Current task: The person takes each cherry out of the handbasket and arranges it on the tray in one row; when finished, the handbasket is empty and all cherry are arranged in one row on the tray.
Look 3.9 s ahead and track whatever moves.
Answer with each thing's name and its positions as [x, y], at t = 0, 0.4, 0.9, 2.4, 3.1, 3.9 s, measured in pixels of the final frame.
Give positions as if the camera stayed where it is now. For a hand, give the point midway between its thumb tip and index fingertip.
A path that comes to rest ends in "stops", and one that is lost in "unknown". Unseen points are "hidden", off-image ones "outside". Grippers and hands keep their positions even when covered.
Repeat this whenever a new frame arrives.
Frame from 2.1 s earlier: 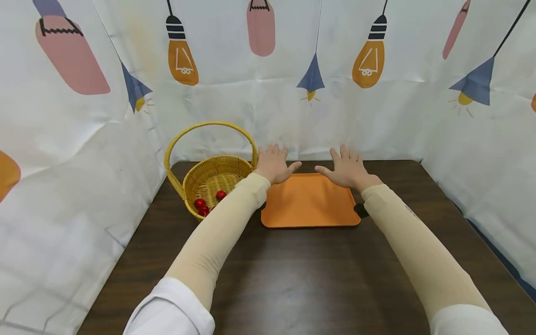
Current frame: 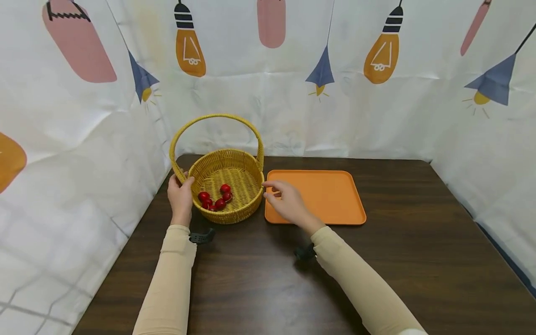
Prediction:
red cherry: [219, 205] [219, 205] [219, 205] [221, 204] [237, 192] [273, 182]
left hand: [175, 174] [182, 182] stops
right hand: [254, 190] [237, 190] [221, 197] [211, 208] [225, 194] [261, 184]

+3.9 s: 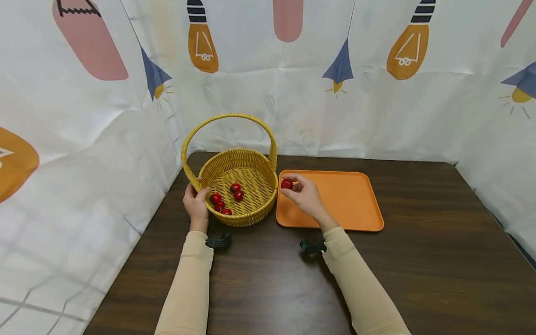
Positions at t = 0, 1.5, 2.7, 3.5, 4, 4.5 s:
red cherry: [286, 184] [289, 197] hidden [289, 198] stops
right hand: [274, 185] [281, 198] [262, 187] [225, 199] [218, 210] [219, 213]

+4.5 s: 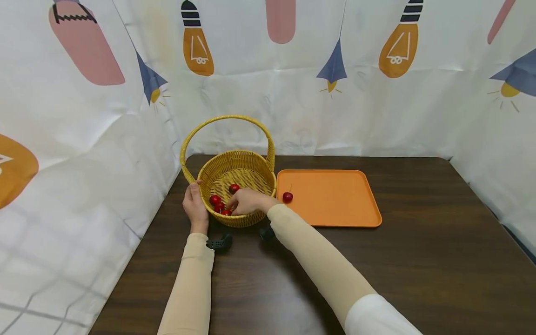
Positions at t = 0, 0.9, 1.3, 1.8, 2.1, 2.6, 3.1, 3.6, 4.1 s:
red cherry: [227, 212] [226, 212] [231, 197] [250, 194] [262, 190] [287, 179] [304, 179] [303, 189] [302, 194]
right hand: [219, 214] [216, 215] [219, 200] [237, 195] [251, 191] [276, 179] [293, 180] [295, 189] [294, 195]

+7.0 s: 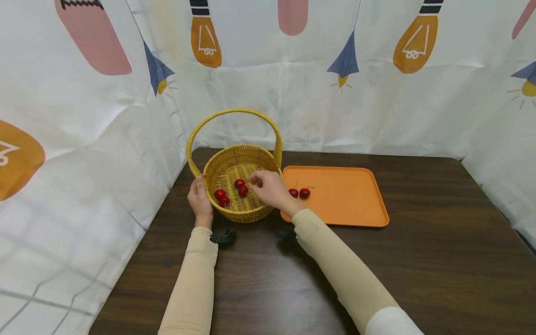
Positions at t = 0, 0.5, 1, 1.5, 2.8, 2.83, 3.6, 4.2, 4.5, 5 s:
red cherry: [243, 191] [243, 191] [244, 197] [242, 196] [264, 191] [266, 191] [308, 180] [322, 182] [322, 184] [321, 189]
right hand: [240, 186] [233, 194] [231, 198] [230, 198] [251, 192] [252, 192] [293, 179] [307, 182] [310, 183] [310, 190]

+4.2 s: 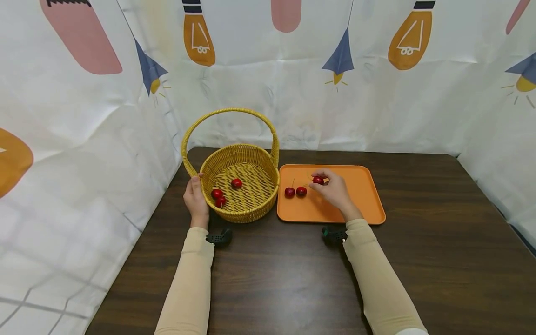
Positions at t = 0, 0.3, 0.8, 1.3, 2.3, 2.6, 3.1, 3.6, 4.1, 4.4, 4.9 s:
red cherry: [318, 181] [319, 182] [318, 188] [316, 192] stops
right hand: [304, 180] [307, 181] [307, 189] [303, 193] [304, 183] [302, 174] [267, 182] [235, 188] [228, 181] [223, 186] [222, 197]

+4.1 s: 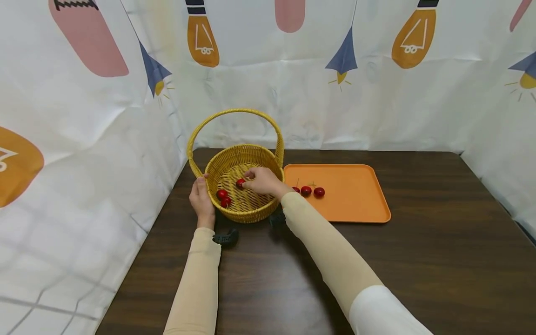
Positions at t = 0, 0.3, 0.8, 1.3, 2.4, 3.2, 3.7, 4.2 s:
red cherry: [240, 183] [241, 185] [241, 192] [242, 194] [266, 190] [303, 184] [324, 179] [336, 183]
right hand: [233, 181] [228, 187] [227, 197] [229, 200] [253, 193] [292, 187] [315, 180] [328, 184]

